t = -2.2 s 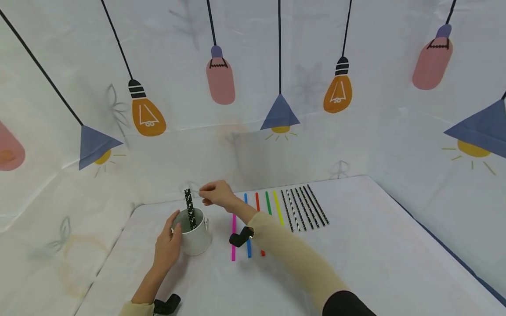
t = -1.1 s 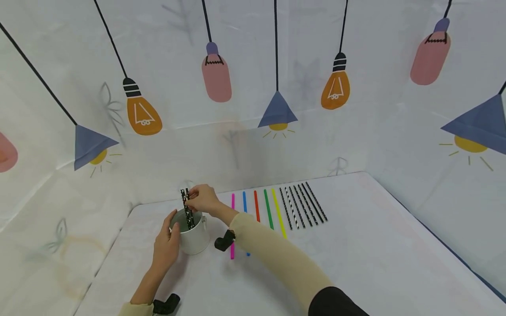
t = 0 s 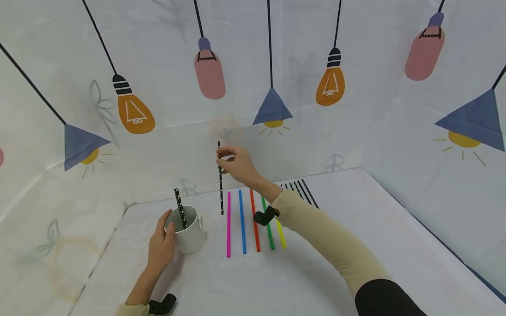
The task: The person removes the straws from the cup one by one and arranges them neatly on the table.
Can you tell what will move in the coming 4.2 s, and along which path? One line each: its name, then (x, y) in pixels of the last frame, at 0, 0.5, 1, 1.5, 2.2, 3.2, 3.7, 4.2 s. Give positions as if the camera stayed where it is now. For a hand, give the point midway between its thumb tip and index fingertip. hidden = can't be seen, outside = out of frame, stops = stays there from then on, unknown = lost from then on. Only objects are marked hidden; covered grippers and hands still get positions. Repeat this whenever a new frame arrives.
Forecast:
black straw with white dots: (221, 178) (261, 185) (291, 187) (309, 191) (318, 195) stops
right hand: (215, 158) (254, 167) (285, 171) (304, 174) (314, 181) (315, 188) stops

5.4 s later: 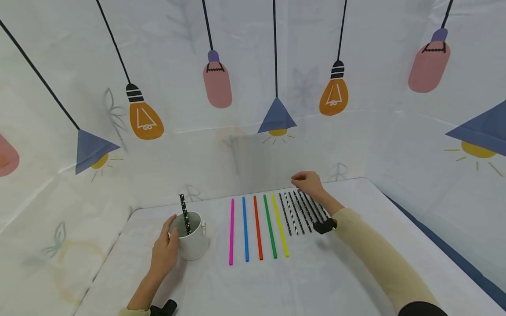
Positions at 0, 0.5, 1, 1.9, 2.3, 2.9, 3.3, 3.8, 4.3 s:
black and white banded straw: (187, 214) (187, 214) (187, 214) (185, 214) (183, 216) (182, 214) (194, 185) (240, 177) (284, 178)
right hand: (294, 180) (242, 189) (196, 197) (179, 207) (176, 210) (176, 200) (190, 163) (235, 159) (280, 161)

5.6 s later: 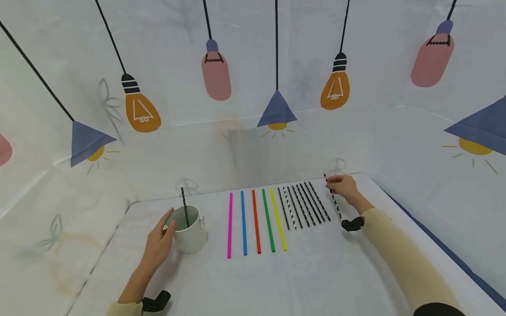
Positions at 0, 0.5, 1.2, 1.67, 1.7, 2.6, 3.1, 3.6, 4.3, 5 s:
right hand: (330, 184) (328, 189) (323, 190) (322, 191) (322, 191) (322, 191) (322, 192) (322, 191) (309, 176) (238, 171)

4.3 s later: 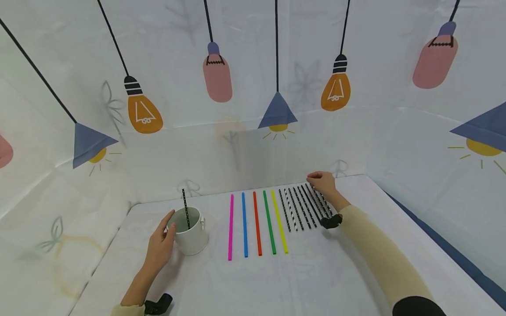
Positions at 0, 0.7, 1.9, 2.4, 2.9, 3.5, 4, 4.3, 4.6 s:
black finely patterned straw: (187, 210) (187, 210) (186, 211) (186, 212) (185, 211) (183, 212) (179, 207) (182, 195) (202, 187)
right hand: (310, 178) (239, 172) (175, 202) (173, 207) (179, 203) (177, 207) (172, 195) (178, 175) (197, 166)

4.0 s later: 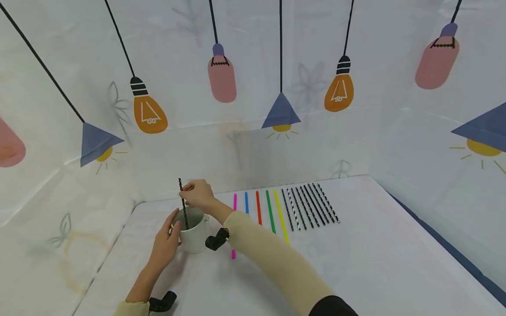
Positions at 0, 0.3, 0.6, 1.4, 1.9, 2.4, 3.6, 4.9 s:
black finely patterned straw: (184, 206) (188, 194) (206, 186) (260, 188) (289, 194) (312, 195) (333, 199) (334, 203)
right hand: (178, 194) (183, 175) (202, 166) (256, 175) (285, 181) (308, 184) (330, 189) (332, 195)

